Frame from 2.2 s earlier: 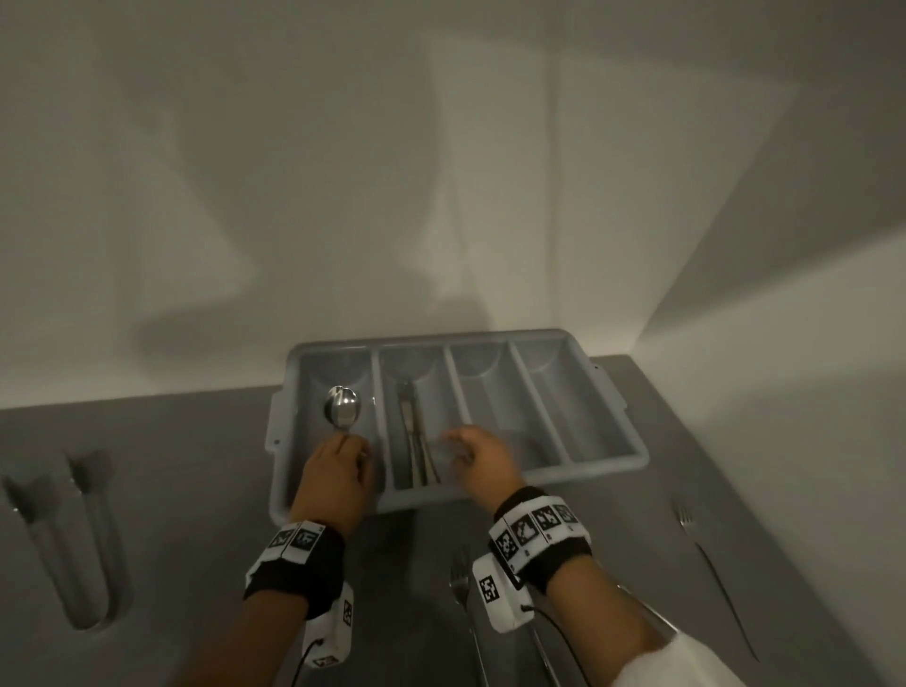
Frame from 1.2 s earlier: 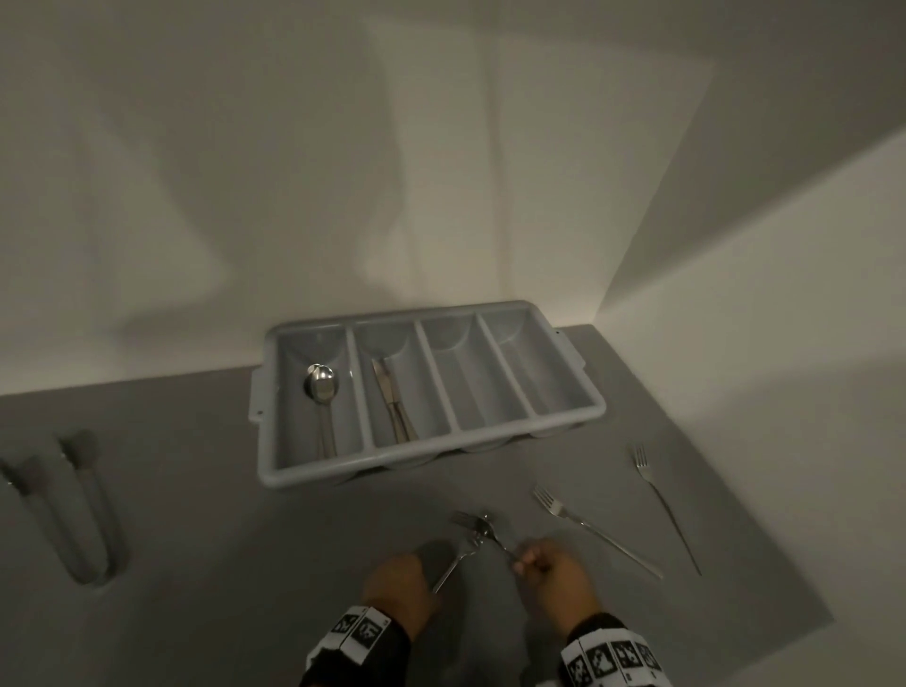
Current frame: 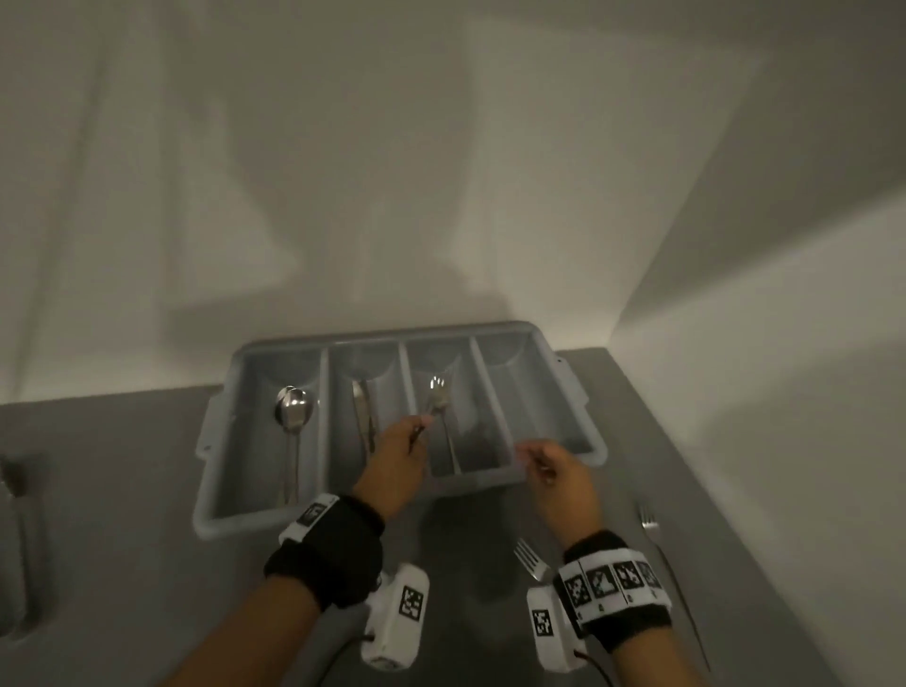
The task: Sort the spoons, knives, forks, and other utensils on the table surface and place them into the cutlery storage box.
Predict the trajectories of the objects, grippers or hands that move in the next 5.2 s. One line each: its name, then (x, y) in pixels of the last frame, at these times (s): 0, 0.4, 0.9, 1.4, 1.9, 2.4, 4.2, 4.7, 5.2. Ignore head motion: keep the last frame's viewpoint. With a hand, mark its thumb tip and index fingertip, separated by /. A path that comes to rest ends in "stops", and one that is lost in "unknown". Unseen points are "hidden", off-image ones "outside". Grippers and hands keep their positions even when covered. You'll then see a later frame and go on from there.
silver fork: (420, 428) (447, 416) (450, 422) (450, 422) (450, 422) (450, 422) hidden hidden hidden
silver fork: (538, 567) (584, 599) (646, 626) outside outside (694, 591) hidden hidden hidden
silver fork: (674, 584) (674, 584) (674, 584) (677, 578) (615, 567) (446, 345) hidden hidden hidden
left hand: (418, 437)/(438, 429) (460, 433)/(455, 433) (545, 438)/(561, 431) (686, 591)/(678, 568) (615, 580)/(606, 557) (453, 343)/(464, 350) unknown
right hand: (519, 460)/(510, 451) (591, 616)/(581, 588) (641, 636)/(629, 633) outside outside (684, 611)/(687, 613) unknown

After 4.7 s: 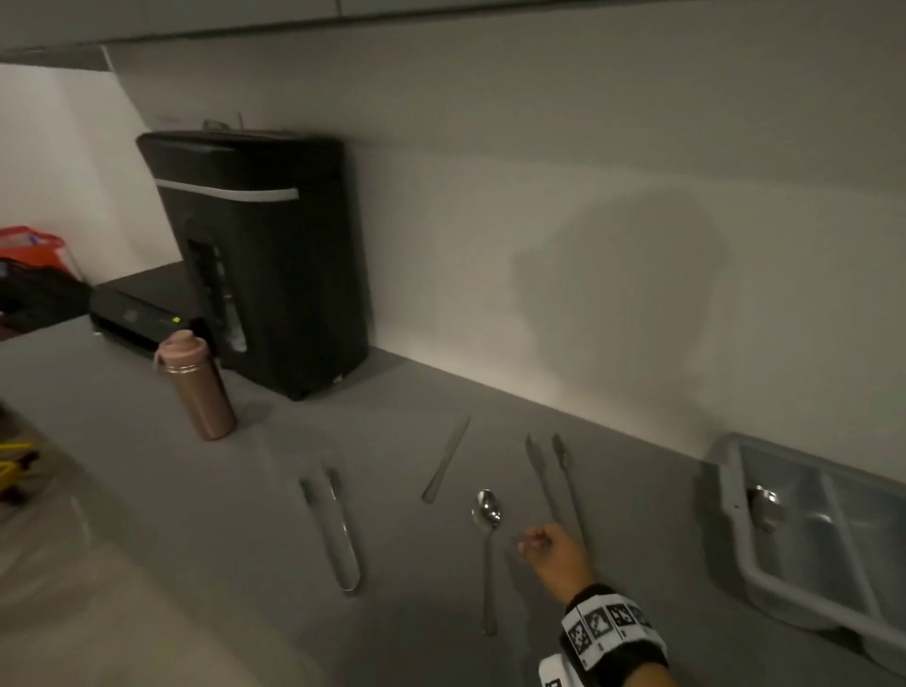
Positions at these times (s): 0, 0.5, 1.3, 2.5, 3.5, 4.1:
leaf-tipped metal tongs: (333, 531) (333, 531) (377, 453) (736, 534) outside outside
long silver spoon: (488, 559) (518, 561) (566, 565) (772, 543) stops

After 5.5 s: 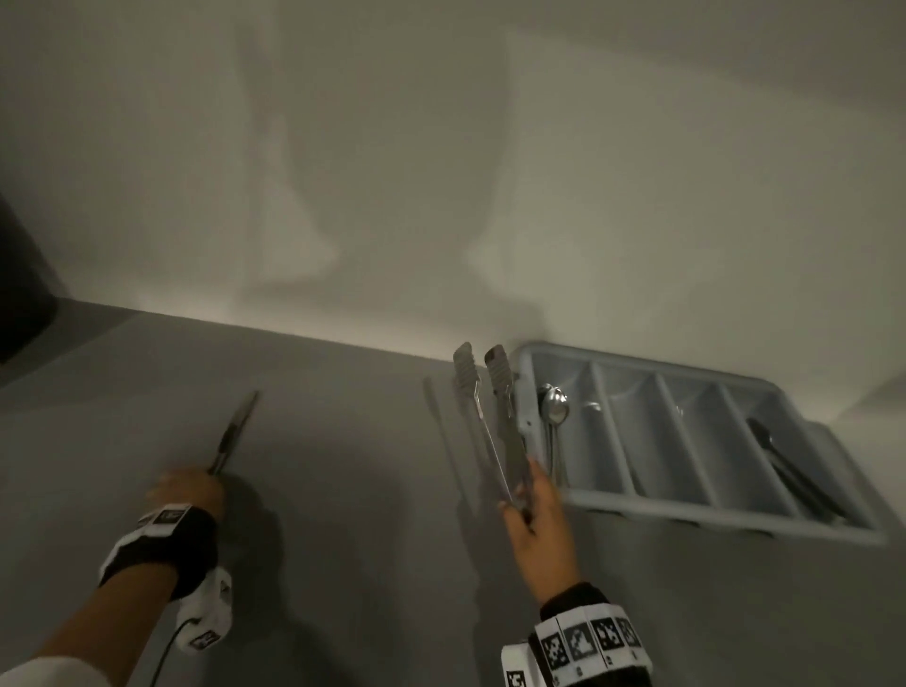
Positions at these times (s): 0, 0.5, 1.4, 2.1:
flat-tipped metal tongs: (498, 432) (759, 471) outside (852, 468)
silver table knife: (226, 446) (327, 473) (651, 438) (715, 462)
left hand: (209, 481)/(204, 492) (329, 489)/(320, 503) (651, 471)/(640, 471) (655, 505)/(692, 507)
right hand: (498, 502)/(520, 453) (712, 535)/(737, 489) (903, 584)/outside (802, 495)/(811, 472)

